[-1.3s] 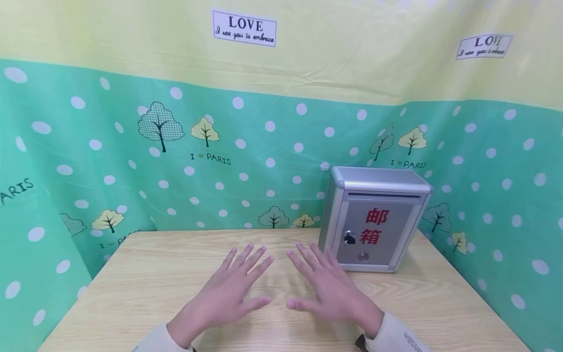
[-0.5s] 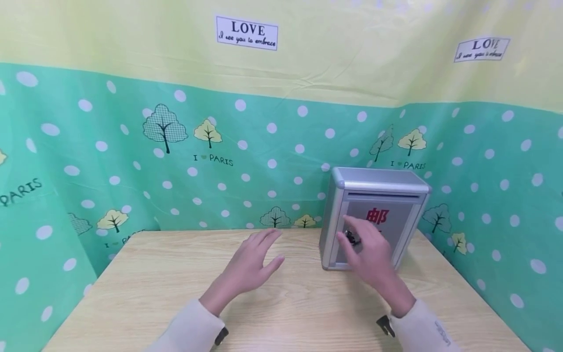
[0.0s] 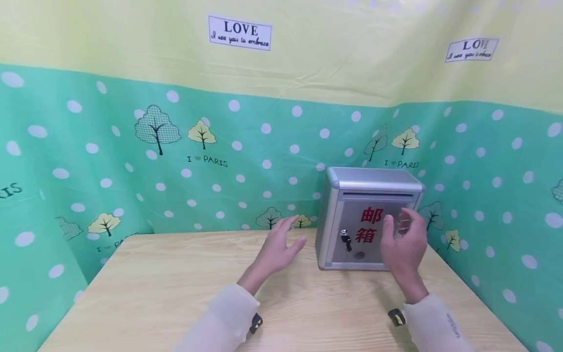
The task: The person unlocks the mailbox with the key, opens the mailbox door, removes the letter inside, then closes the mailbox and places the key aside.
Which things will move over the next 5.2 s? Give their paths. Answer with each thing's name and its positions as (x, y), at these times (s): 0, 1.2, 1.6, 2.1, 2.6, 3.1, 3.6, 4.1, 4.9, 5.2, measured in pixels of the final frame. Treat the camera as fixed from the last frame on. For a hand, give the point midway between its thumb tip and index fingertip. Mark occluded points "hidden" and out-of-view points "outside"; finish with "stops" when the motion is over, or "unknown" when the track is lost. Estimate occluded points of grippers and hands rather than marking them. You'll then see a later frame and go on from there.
silver metal mailbox: (369, 219) (369, 217) (367, 217) (370, 204) (352, 198) (315, 196) (289, 210) (284, 217) stops
left hand: (300, 228) (327, 219) (325, 218) (324, 206) (302, 202) (264, 205) (240, 219) (238, 225) (237, 231) (237, 239)
right hand: (396, 213) (399, 222) (401, 224) (404, 215) (386, 209) (348, 209) (321, 220) (316, 221) stops

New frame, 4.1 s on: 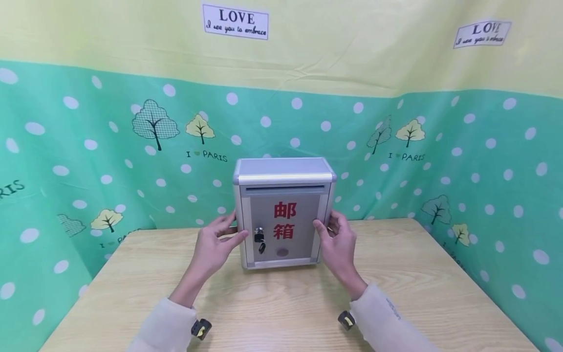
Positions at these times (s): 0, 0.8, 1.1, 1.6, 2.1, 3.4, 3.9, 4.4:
left hand: (237, 222) (237, 227) (237, 236) stops
right hand: (317, 217) (315, 219) (316, 219) (321, 219) (286, 233) (251, 246) stops

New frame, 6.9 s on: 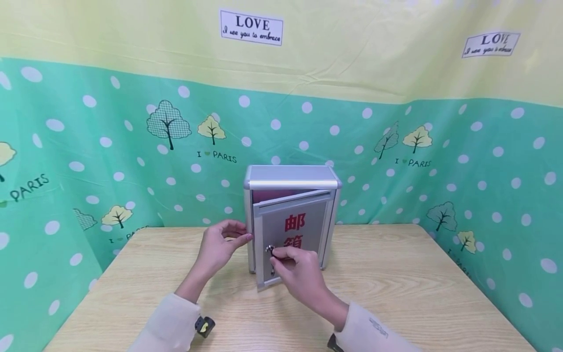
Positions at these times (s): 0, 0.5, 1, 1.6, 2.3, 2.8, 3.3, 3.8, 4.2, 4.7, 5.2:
bunch of black-headed keys: (272, 255) (280, 264) (292, 276) (309, 286) (329, 290) (342, 292) (351, 294) (359, 296) stops
left hand: (244, 234) (244, 234) (244, 234) (244, 235) (245, 235) (244, 235) (244, 235) (245, 234) (244, 230) (279, 244) (283, 226)
right hand: (268, 261) (277, 270) (290, 280) (308, 290) (328, 292) (342, 294) (348, 292) (354, 291) stops

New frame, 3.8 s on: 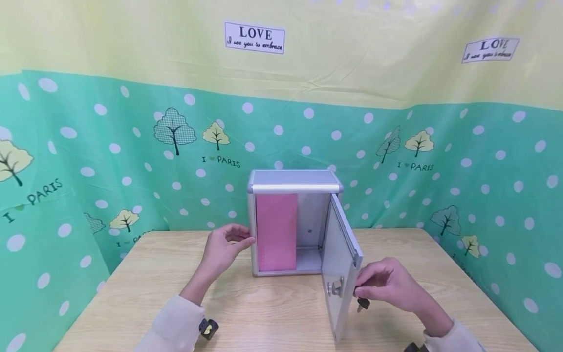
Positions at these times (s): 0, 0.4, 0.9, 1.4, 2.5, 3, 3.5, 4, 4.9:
pink envelope: (277, 232) (277, 232) (277, 232) (277, 232) (288, 226) (292, 229) stops
left hand: (248, 237) (247, 233) (282, 246) (286, 229) (287, 224) (283, 221) (281, 222) (278, 222) (279, 228)

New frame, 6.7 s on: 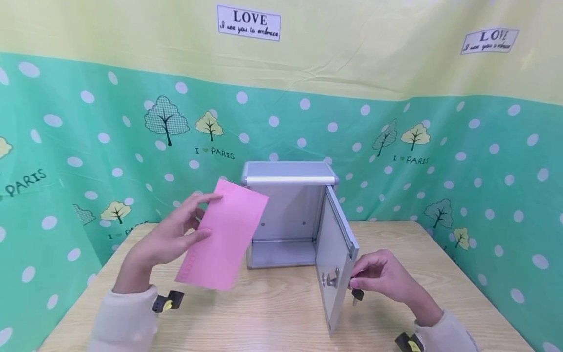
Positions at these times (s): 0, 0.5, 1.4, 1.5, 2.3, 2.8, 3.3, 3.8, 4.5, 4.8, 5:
pink envelope: hidden (197, 232) (200, 239) (200, 242) (201, 255) (201, 262) (200, 266) (200, 268) (203, 279) stops
left hand: (210, 216) (175, 206) (183, 218) (185, 220) (188, 234) (184, 245) (182, 252) (181, 257) (197, 236) (211, 220) (217, 211)

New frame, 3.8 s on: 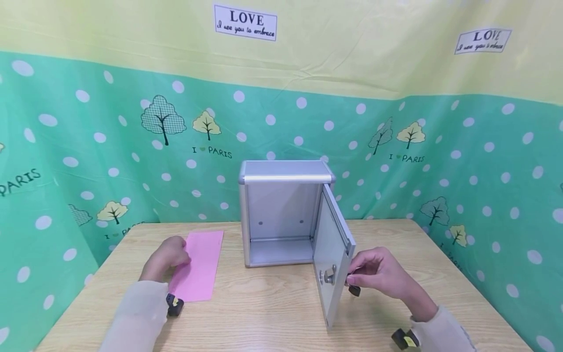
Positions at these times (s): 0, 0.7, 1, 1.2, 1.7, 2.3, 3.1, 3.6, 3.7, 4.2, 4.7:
bunch of black-headed keys: (353, 287) (353, 287) (354, 287) (353, 287) (351, 287) (351, 286) (340, 284) (318, 281) (313, 280) (289, 269) (274, 258)
left hand: (179, 256) (195, 235) (209, 219) (215, 211) (230, 210) (238, 214) stops
right hand: (347, 281) (348, 281) (347, 281) (347, 281) (347, 281) (346, 281) (336, 282) (316, 281) (311, 280) (287, 271) (270, 260)

